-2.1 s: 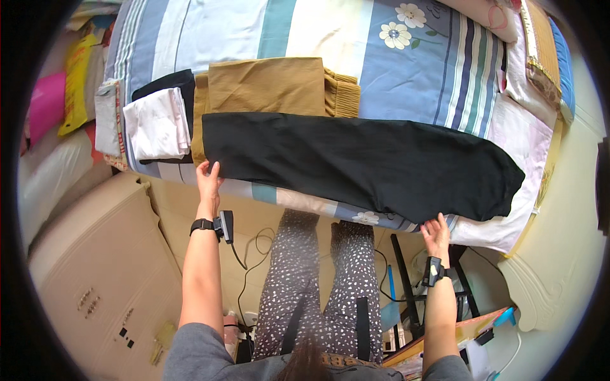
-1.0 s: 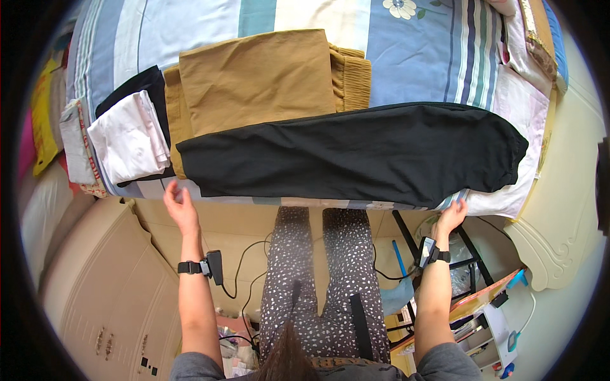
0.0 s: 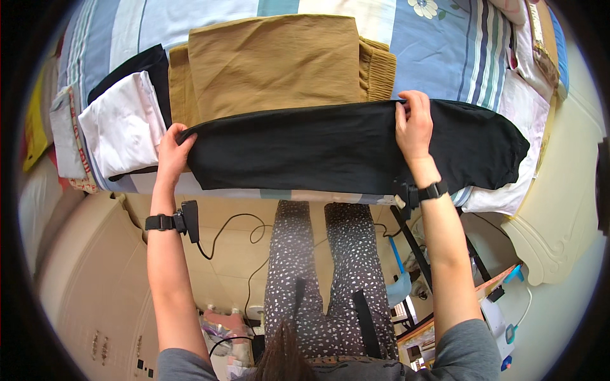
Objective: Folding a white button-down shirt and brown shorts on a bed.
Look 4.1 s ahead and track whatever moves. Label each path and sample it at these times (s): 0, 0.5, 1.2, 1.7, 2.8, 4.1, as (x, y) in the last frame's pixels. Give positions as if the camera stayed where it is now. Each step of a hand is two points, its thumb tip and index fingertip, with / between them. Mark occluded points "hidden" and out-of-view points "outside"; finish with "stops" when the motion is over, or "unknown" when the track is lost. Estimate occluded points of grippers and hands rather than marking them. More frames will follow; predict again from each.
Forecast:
black trousers: (353, 148) (355, 151) (427, 150) (421, 144) (424, 146) (434, 144)
left hand: (195, 137)/(189, 135) (200, 168)/(199, 160) (363, 249)/(327, 184) (347, 160)/(336, 136) (341, 120)/(343, 104) (483, 209)/(489, 174)
right hand: (400, 104)/(403, 97) (333, 164)/(331, 144) (369, 183)/(353, 155) (437, 160)/(436, 148) (437, 156)/(452, 138) (438, 185)/(429, 164)

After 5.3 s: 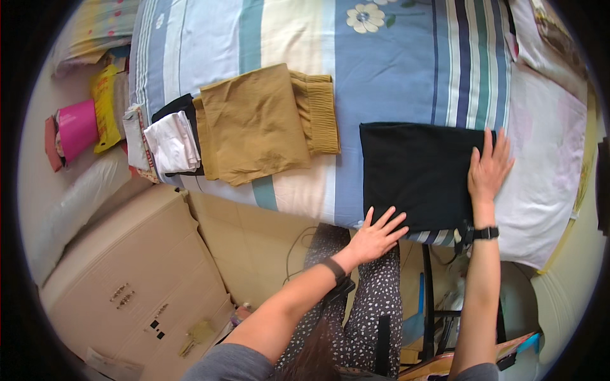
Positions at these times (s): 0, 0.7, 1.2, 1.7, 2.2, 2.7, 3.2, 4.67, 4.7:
black trousers: (424, 174) (436, 178) (275, 157) (259, 125) (267, 125) (261, 123) (177, 137) (147, 91) (147, 91)
folded brown shorts: (262, 124) (262, 124) (262, 124) (262, 124) (211, 124) (205, 124) (134, 138) (104, 123) (104, 123)
folded white shirt and black garment bundle: (173, 141) (173, 141) (173, 141) (173, 141) (173, 141) (173, 141) (173, 141) (148, 167) (143, 163)
left hand: (394, 244)/(408, 228) (391, 197)/(380, 178) (229, 194)/(217, 164) (230, 156)/(210, 141) (227, 142)/(225, 137) (233, 151)/(232, 135) (156, 161)/(161, 137) (147, 178)/(153, 161) (142, 176)/(149, 160)
right hand: (473, 150)/(484, 129) (481, 192)/(486, 176) (356, 178)/(375, 134) (316, 134)/(337, 112) (342, 123)/(353, 119) (321, 143)/(337, 114) (235, 144)/(254, 104) (164, 171)/(183, 148) (160, 168)/(178, 144)

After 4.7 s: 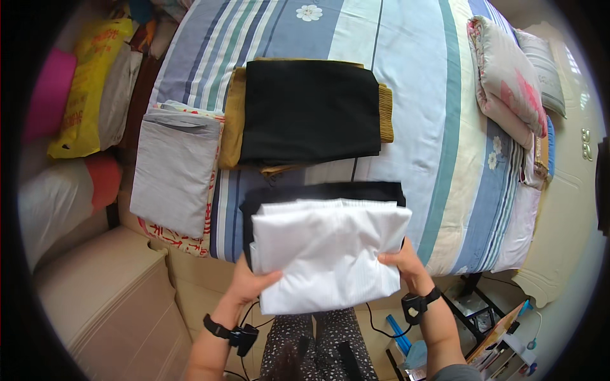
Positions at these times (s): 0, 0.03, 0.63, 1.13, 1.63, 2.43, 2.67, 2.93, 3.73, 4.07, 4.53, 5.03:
folded brown shorts: (234, 119) (234, 119) (234, 119) (386, 111) (386, 128) (380, 137) stops
folded white shirt and black garment bundle: (327, 253) (328, 247) (306, 110) (307, 109) (301, 130) (316, 133) stops
left hand: (281, 268)/(268, 236) (278, 267)/(266, 233) (257, 135)/(236, 121) (226, 138)/(214, 137) (226, 156)/(230, 156) (299, 138)/(304, 112) (320, 137)/(324, 113) (316, 135)/(323, 113) (323, 165)/(331, 138) (276, 116)/(280, 95) (331, 223)/(345, 207) (330, 270)/(346, 263)
right hand: (377, 257)/(376, 225) (381, 254)/(379, 221) (359, 122)/(374, 101) (376, 117)/(377, 116) (370, 146)/(371, 139) (310, 152)/(306, 126) (330, 134)/(335, 111) (327, 134)/(331, 111) (331, 154)/(337, 130) (324, 152)/(333, 129) (394, 219)/(399, 206) (442, 226)/(443, 216)

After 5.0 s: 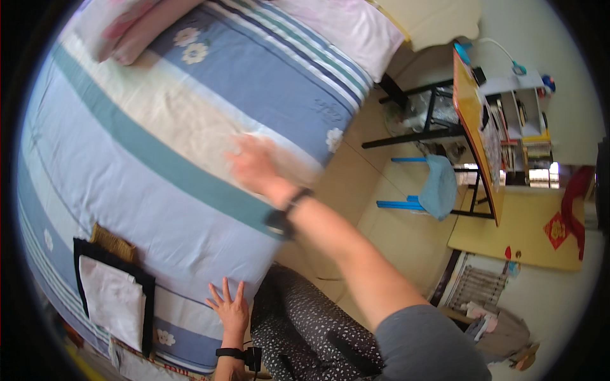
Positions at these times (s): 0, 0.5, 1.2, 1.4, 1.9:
left hand: (242, 302)/(241, 285) (233, 307)/(231, 283) (215, 349)/(212, 343) (233, 321)/(229, 311) (458, 245)/(451, 235)
right hand: (238, 162)/(228, 155) (355, 290)/(354, 286) (390, 335)/(386, 338) (400, 331)/(397, 330) (457, 294)/(457, 292)

